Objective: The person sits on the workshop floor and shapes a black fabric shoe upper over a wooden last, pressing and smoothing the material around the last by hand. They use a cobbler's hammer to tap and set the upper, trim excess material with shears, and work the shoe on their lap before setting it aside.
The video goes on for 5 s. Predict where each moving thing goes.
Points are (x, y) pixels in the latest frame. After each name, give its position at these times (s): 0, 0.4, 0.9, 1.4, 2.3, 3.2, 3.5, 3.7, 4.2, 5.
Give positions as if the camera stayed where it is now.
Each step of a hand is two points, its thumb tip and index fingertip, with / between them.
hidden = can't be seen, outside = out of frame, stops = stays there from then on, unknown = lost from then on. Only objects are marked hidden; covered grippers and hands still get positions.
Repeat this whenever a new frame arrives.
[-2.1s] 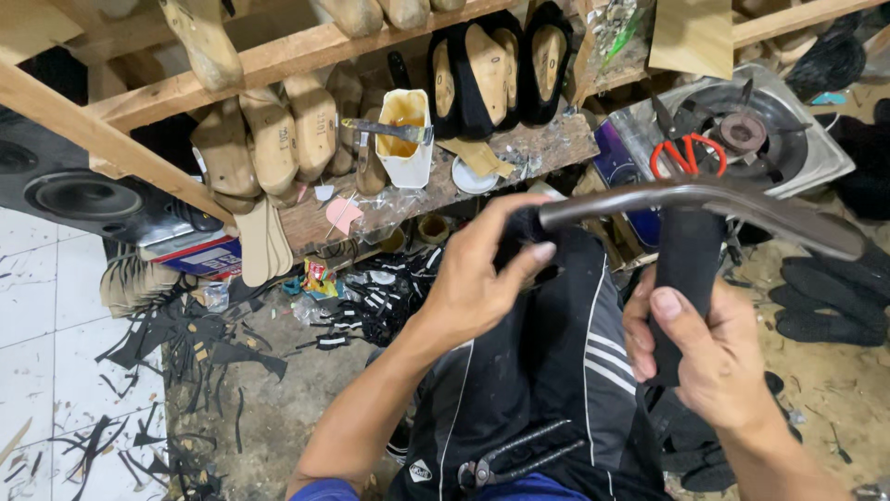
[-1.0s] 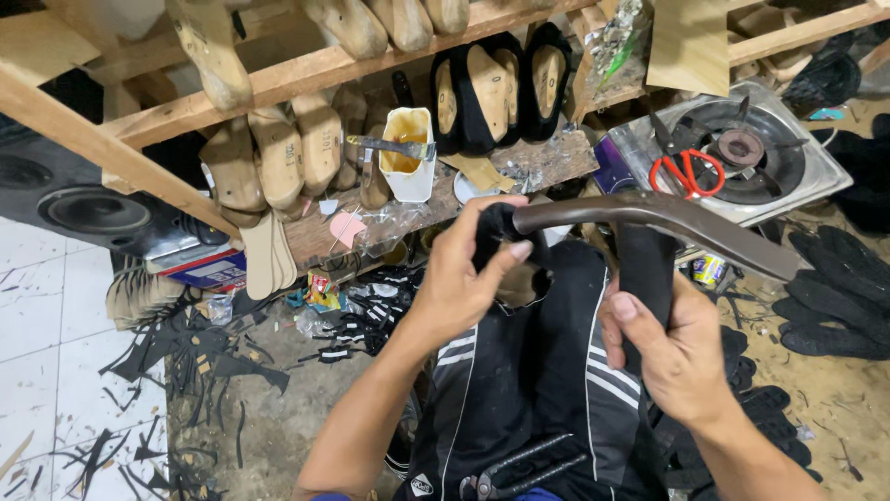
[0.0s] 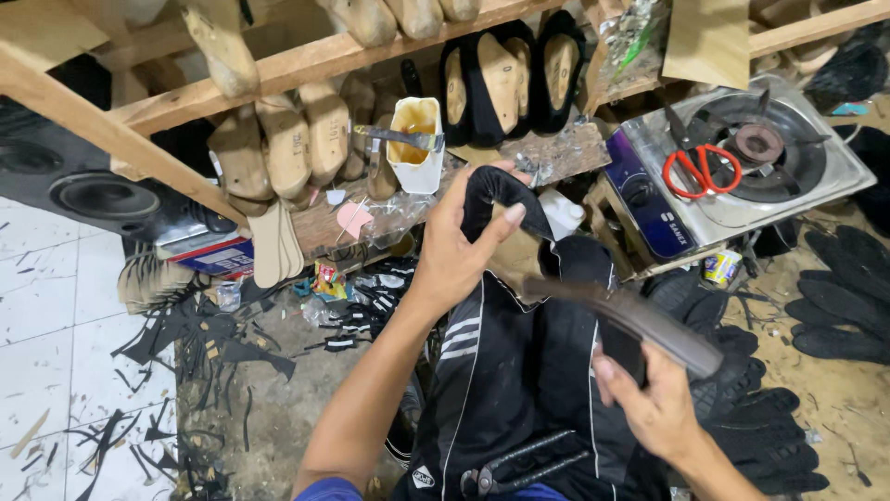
black shoe upper on wooden last: (512, 239) (515, 249) (618, 286) (570, 256) (570, 262) (591, 282) (560, 303) (550, 300) (546, 223) (575, 246)
cobbler's hammer with black handle: (623, 331) (624, 477) (649, 498) stops
metal lasting pincers: (517, 466) (517, 466) (517, 466) (517, 466) (517, 466) (517, 466) (517, 466) (517, 466) (503, 472) (617, 309)
left hand: (516, 211)/(508, 173) (495, 200)/(499, 170) (536, 217)/(535, 180) (551, 301)/(541, 241) (550, 313)/(539, 246) (560, 355)/(535, 287) (571, 336)/(561, 250) (565, 317)/(550, 238) (558, 245)/(550, 166) (581, 273)/(597, 211)
right hand: (605, 369)/(602, 363) (663, 419)/(659, 415) (651, 380)/(604, 328) (548, 384)/(598, 317) (542, 392)/(601, 330) (593, 321)/(626, 209) (557, 324)/(560, 243) (577, 309)/(607, 264) (506, 488)/(505, 457) (610, 337)/(595, 316)

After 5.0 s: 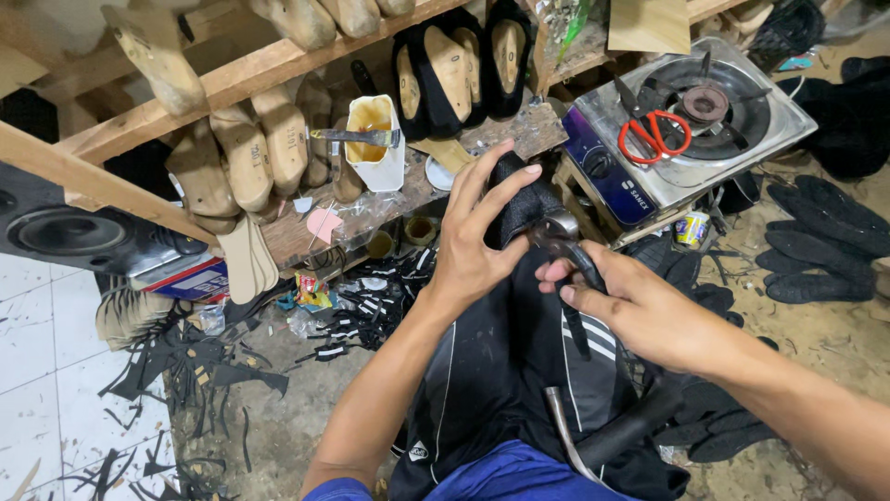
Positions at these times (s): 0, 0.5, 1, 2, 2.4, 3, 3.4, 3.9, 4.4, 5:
black shoe upper on wooden last: (520, 206) (497, 190) (473, 174) (486, 195) (494, 218) (501, 292) (499, 297) (492, 242) (499, 245) (514, 242)
metal lasting pincers: (573, 264) (559, 233) (505, 260) (517, 438) (517, 438) (517, 438) (517, 438) (517, 438) (516, 364) (577, 287)
left hand: (532, 233)/(533, 169) (507, 215)/(512, 148) (493, 189)/(473, 131) (486, 216)/(486, 163) (510, 253)/(483, 171) (511, 324)/(484, 277) (514, 329)/(472, 275) (461, 264)/(416, 237) (492, 256)/(488, 233) (504, 269)/(510, 230)
right hand: (566, 290)/(550, 273) (535, 256)/(544, 259) (503, 289)/(504, 291) (507, 228)/(515, 178) (526, 242)/(526, 199) (533, 332)/(539, 297) (530, 339)/(539, 306) (499, 366)/(506, 339) (519, 362)/(513, 365) (557, 293)/(552, 289)

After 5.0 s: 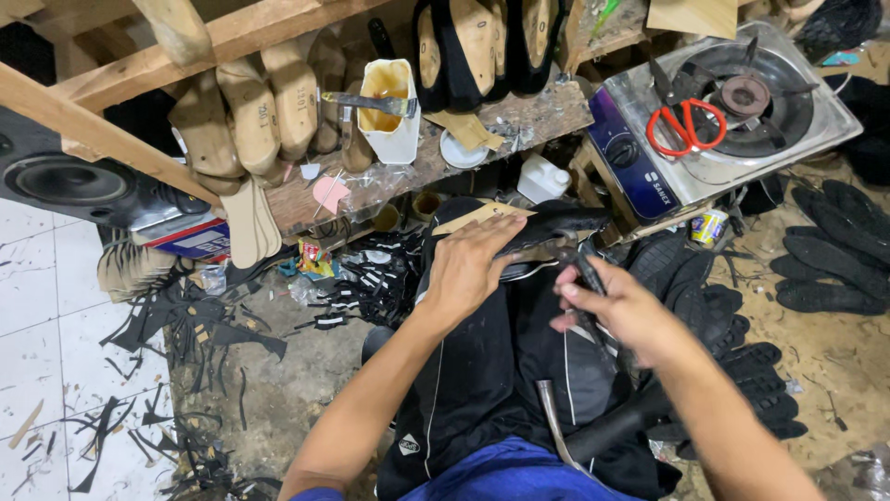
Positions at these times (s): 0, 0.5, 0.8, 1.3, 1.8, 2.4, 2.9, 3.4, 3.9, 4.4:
metal lasting pincers: (587, 285) (555, 307) (522, 299) (515, 296) (550, 283) (550, 276) (562, 261) (579, 258) (573, 261) (485, 416)
left hand: (512, 259)/(522, 219) (482, 276)/(488, 237) (478, 282)/(487, 243) (495, 254)/(493, 221) (499, 265)/(509, 225) (521, 246)/(530, 206) (533, 238)/(538, 198) (545, 228)/(549, 194) (558, 220)/(565, 198) (537, 258)/(533, 193)
right hand: (565, 288)/(559, 284) (538, 299)/(533, 293) (509, 318)/(519, 305) (514, 308)/(524, 293) (561, 303)/(563, 283) (572, 295)/(569, 280) (589, 294)/(583, 272) (579, 278)/(584, 269) (572, 284)/(572, 278) (615, 438)/(581, 401)

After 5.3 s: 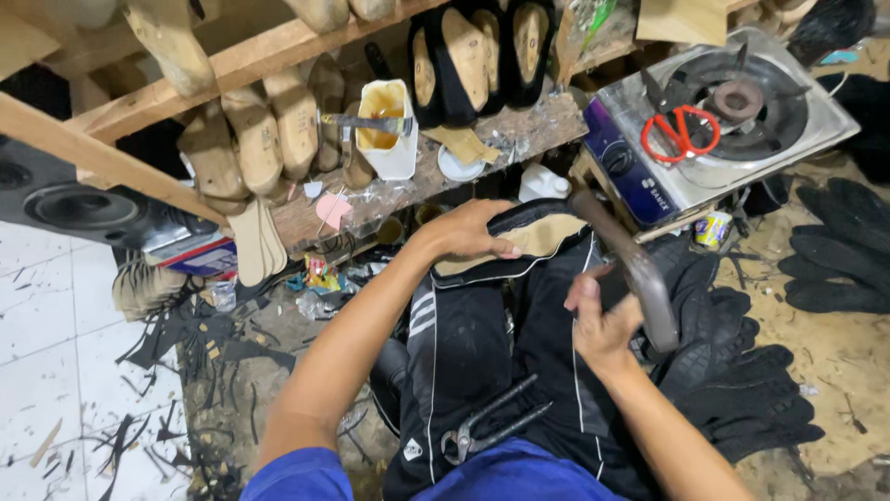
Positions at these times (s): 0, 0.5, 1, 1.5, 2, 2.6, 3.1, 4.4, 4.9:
black shoe upper on wooden last: (512, 239) (512, 230) (499, 225) (501, 229) (456, 223) (519, 237) (513, 244) (511, 242) (514, 234)
cobbler's hammer with black handle: (619, 276) (559, 257) (516, 253) (492, 267) (594, 451) (603, 465) stops
metal lasting pincers: (491, 424) (491, 424) (491, 424) (491, 424) (491, 424) (482, 442) (554, 288) (564, 272) (568, 261)
left hand: (515, 255)/(522, 218) (482, 256)/(465, 216) (459, 246)/(451, 211) (459, 251)/(453, 215) (461, 241)/(433, 169) (518, 248)/(518, 211) (501, 260)/(503, 229) (518, 247)/(516, 210) (537, 229)/(537, 198)
right hand: (595, 271)/(599, 267) (540, 270)/(544, 252) (504, 271)/(509, 247) (489, 282)/(492, 272) (604, 408)/(616, 400) (493, 447)/(488, 420) (539, 309)/(537, 300) (564, 293)/(569, 280) (576, 282)/(572, 260)

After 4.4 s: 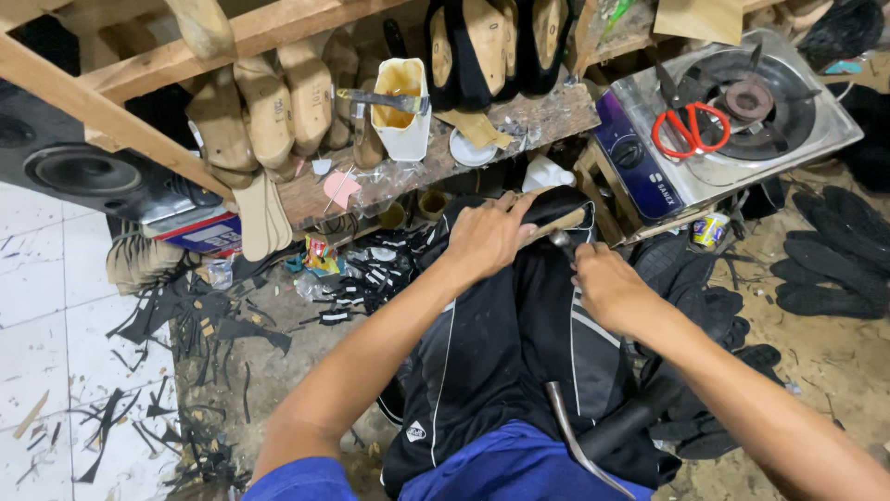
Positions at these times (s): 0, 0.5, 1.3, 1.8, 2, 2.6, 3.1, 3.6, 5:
metal lasting pincers: (573, 257) (579, 247) (537, 286) (512, 286) (503, 285) (508, 289) (512, 283) (522, 295) (529, 295)
left hand: (533, 228)/(533, 191) (553, 212)/(554, 181) (487, 284)/(499, 235) (482, 279)/(496, 230) (477, 275)/(495, 228) (483, 257)/(493, 225) (491, 257)/(497, 222) (484, 256)/(498, 222) (516, 256)/(518, 215)
right hand: (575, 277)/(580, 264) (588, 266)/(585, 243) (525, 307)/(519, 302) (507, 310)/(514, 298) (504, 304)/(511, 289) (527, 312)/(524, 293) (534, 313)/(532, 294) (513, 311)/(515, 300) (524, 320)/(534, 311)

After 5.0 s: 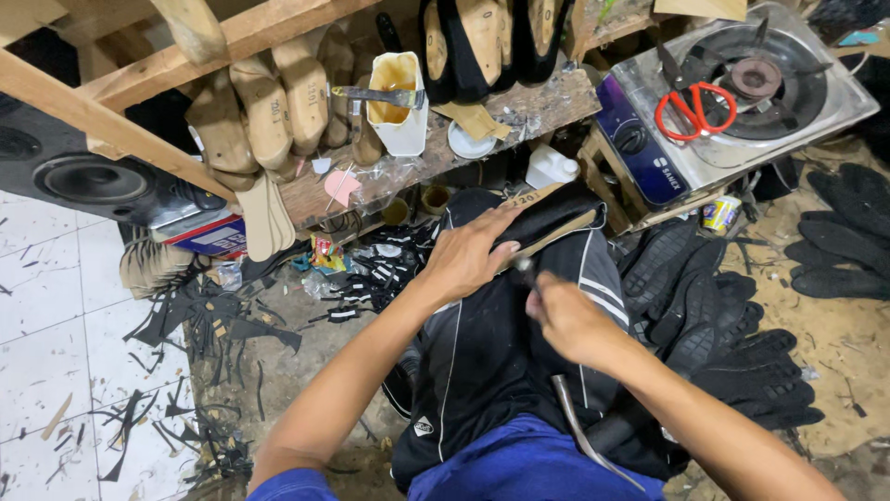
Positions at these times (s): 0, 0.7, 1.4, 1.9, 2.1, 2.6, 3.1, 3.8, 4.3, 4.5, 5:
black shoe upper on wooden last: (535, 223) (533, 233) (542, 235) (548, 232) (542, 233) (542, 238) (543, 236) (541, 236) (566, 251) (540, 238) (509, 246)
cobbler's hammer with black handle: (612, 429) (617, 430) (564, 283) (536, 291) (550, 287) (644, 257) (632, 253) (555, 330) (609, 425) stops
metal lasting pincers: (533, 285) (504, 406) stops
left hand: (516, 246)/(517, 205) (499, 283)/(493, 221) (502, 271)/(503, 226) (501, 272)/(500, 227) (502, 272)/(500, 231) (502, 269)/(500, 230) (501, 269)/(500, 229) (493, 275)/(493, 223) (481, 255)/(499, 223) (472, 234)/(483, 209) (459, 233)/(544, 229)
right hand: (527, 310)/(538, 301) (649, 439)/(622, 388) (546, 300)/(554, 277) (535, 310)/(547, 293) (544, 306)/(551, 285) (618, 261)/(635, 224) (605, 257)/(624, 230) (555, 351)/(561, 331) (620, 247)/(615, 230) (589, 268)/(602, 251) (529, 351)/(552, 297)

